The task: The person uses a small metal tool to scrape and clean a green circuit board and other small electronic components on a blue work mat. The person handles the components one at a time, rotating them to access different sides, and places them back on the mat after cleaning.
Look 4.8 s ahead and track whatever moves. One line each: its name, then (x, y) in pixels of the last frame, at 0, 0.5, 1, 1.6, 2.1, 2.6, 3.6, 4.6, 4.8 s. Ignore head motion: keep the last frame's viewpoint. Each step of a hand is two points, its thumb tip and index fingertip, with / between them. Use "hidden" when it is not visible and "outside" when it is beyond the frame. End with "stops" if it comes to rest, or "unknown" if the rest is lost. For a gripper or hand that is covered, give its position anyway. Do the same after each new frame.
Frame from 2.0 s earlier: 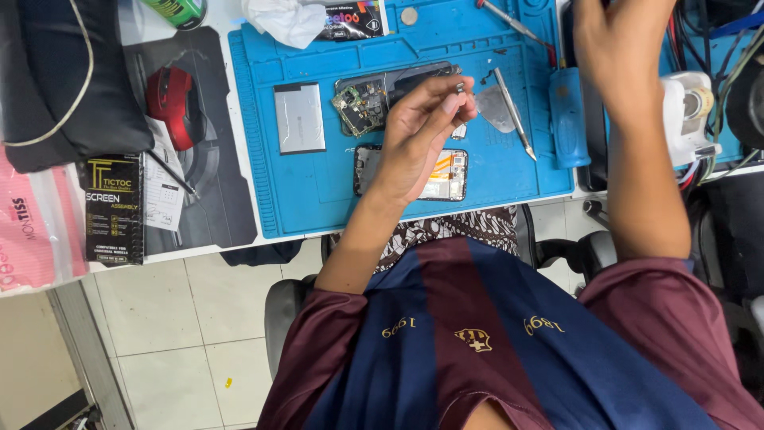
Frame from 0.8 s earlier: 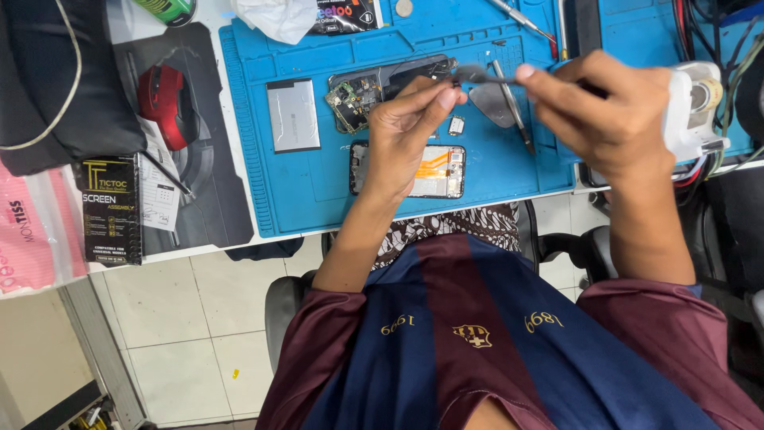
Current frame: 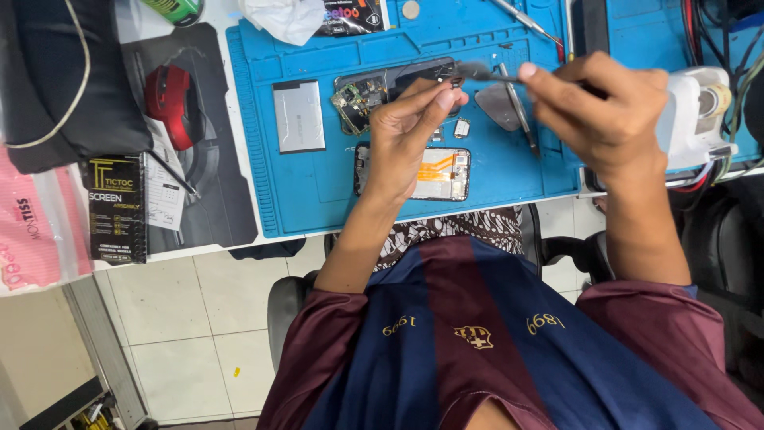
dark toothbrush with red-striped handle: (528, 80) (538, 74) (537, 71) (532, 78) (533, 85) (521, 86) (526, 88) (560, 60) (527, 84)
right hand: (530, 86)/(520, 70) (534, 84)/(527, 66) (537, 83)/(532, 67) (532, 88)/(531, 66) (533, 87)/(534, 66) (531, 94)/(533, 72) (535, 95)/(535, 71) (556, 74)/(559, 53) (539, 89)/(542, 66)

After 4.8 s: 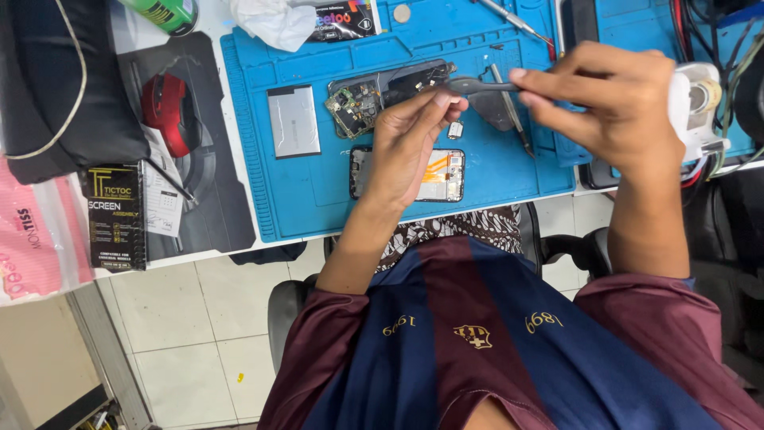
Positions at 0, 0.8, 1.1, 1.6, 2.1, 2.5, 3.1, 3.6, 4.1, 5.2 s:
dark toothbrush with red-striped handle: (521, 86) (523, 81) (555, 55) (555, 61) (556, 67) (555, 69) (558, 69) (525, 75) (542, 80) (521, 102)
small square camera module: (460, 91) (460, 90) (386, 80) (405, 97) hidden hidden hidden hidden hidden hidden
small black camera module: hidden hidden (422, 89) (422, 89) (423, 91) (424, 93) (444, 94) (467, 117) (465, 124) (453, 114)
left hand: (440, 103)/(458, 93) (445, 107)/(459, 90) (386, 97)/(387, 76) (406, 105)/(406, 92) (423, 103)/(424, 79) (420, 101)/(420, 88) (439, 102)/(438, 90) (466, 122)/(463, 98) (458, 132)/(451, 91) (442, 115)/(449, 96)
right hand: (533, 91)/(534, 68) (532, 89)/(530, 66) (559, 63)/(562, 43) (557, 69)/(562, 48) (557, 74)/(561, 51) (555, 75)/(559, 52) (537, 94)/(540, 66) (470, 123)/(467, 98) (470, 128)/(482, 98) (518, 103)/(520, 80)

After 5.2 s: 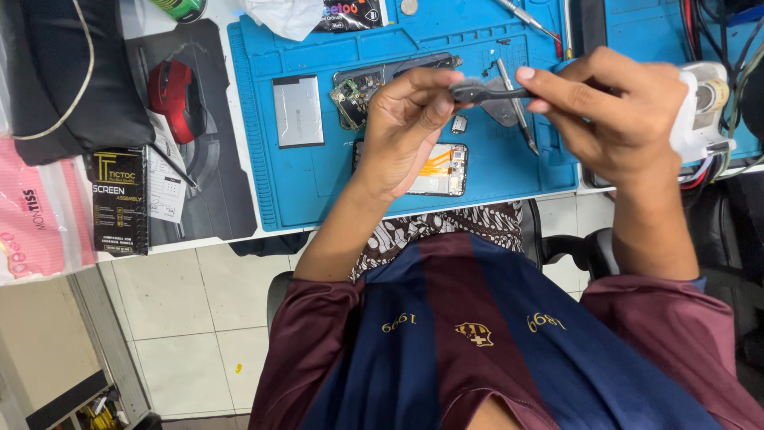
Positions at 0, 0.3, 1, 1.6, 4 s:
dark toothbrush with red-striped handle: (528, 93) (520, 91) (549, 89) (556, 89) hidden
small black camera module: (457, 104) (461, 104) (470, 105) (470, 102) (458, 83)
left hand: (446, 105)/(454, 86) (450, 114)/(458, 90) (459, 117)/(468, 99) (459, 114)/(468, 95) (446, 96)/(457, 75)
right hand: (525, 94)/(526, 70) (528, 90)/(521, 71) (548, 96)/(546, 75) (552, 97)/(551, 73) unknown

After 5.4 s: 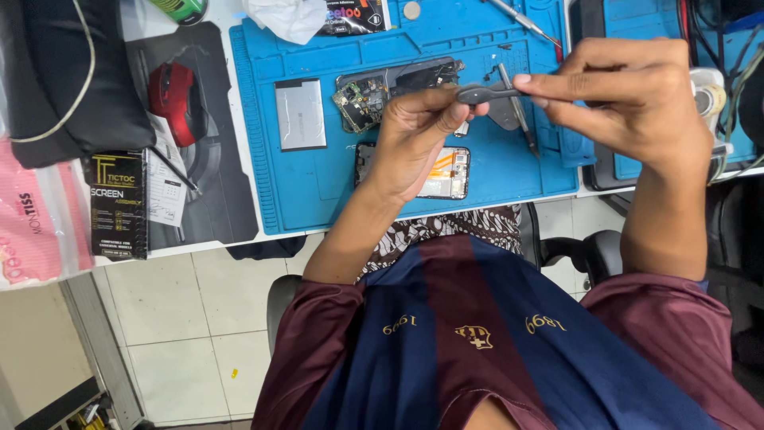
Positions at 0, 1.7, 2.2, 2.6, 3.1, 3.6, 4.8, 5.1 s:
dark toothbrush with red-striped handle: (529, 92) hidden hidden hidden (516, 34) (518, 77) stops
small black camera module: (470, 106) (455, 88) (458, 88) (448, 81) (446, 78) (459, 86) (457, 93) (457, 95)
silver precision screwdriver: (523, 19) (523, 19) (523, 19) (517, 15) (510, 10) (525, 17) stops
left hand: (461, 113)/(467, 101) (443, 100)/(453, 78) (447, 100)/(459, 78) (436, 96)/(448, 74) (435, 91)/(447, 69) (447, 96)/(459, 78) stops

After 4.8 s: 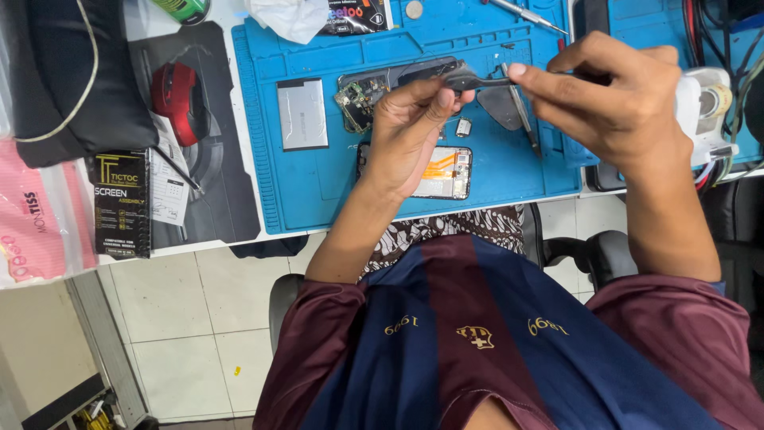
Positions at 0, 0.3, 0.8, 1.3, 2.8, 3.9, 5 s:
dark toothbrush with red-striped handle: (521, 81) (521, 83) (526, 83) (530, 83) (566, 62) (570, 72) (549, 112)
tiny metallic phone component: hidden hidden hidden hidden hidden (408, 94) (471, 123)
left hand: (446, 100)/(454, 86) (447, 102)/(457, 81) (454, 102)/(462, 94) (452, 100)/(461, 84) (393, 73)/(394, 62) (410, 103)/(422, 60) (461, 134)/(473, 122)
right hand: (538, 87)/(527, 68) (541, 84)/(526, 68) (547, 91)/(536, 70) (544, 94)/(532, 72) (569, 67)/(570, 48) (573, 76)/(577, 57) (553, 110)/(552, 96)

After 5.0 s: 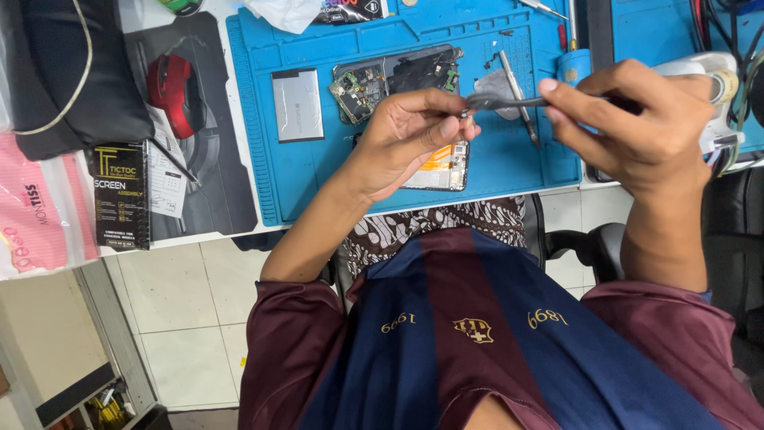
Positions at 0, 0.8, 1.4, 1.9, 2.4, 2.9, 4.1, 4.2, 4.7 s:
dark toothbrush with red-striped handle: (544, 103) (549, 100) (559, 70) (575, 59) (575, 64) (557, 78) (549, 103) (556, 99) (549, 94)
tiny metallic phone component: (464, 115) (462, 109) (431, 83) hidden hidden hidden hidden hidden hidden
tiny phone component with flex connector: hidden hidden hidden hidden (437, 68) (453, 70) (472, 109) (473, 107) (473, 92)
left hand: (454, 126)/(467, 114) (453, 124)/(465, 107) (424, 96)/(431, 74) (420, 93)/(413, 53) (434, 72)/(434, 55) (443, 79)/(453, 58) (459, 113)/(471, 98) (458, 111)/(470, 99) (457, 100)/(471, 86)
right hand: (550, 100)/(546, 85) (550, 107)/(542, 83) (561, 76)/(564, 56) (581, 64)/(582, 45) (579, 71)/(583, 49) (556, 82)/(562, 64) (540, 105)/(546, 81) (545, 104)/(553, 82) (548, 98)/(553, 80)

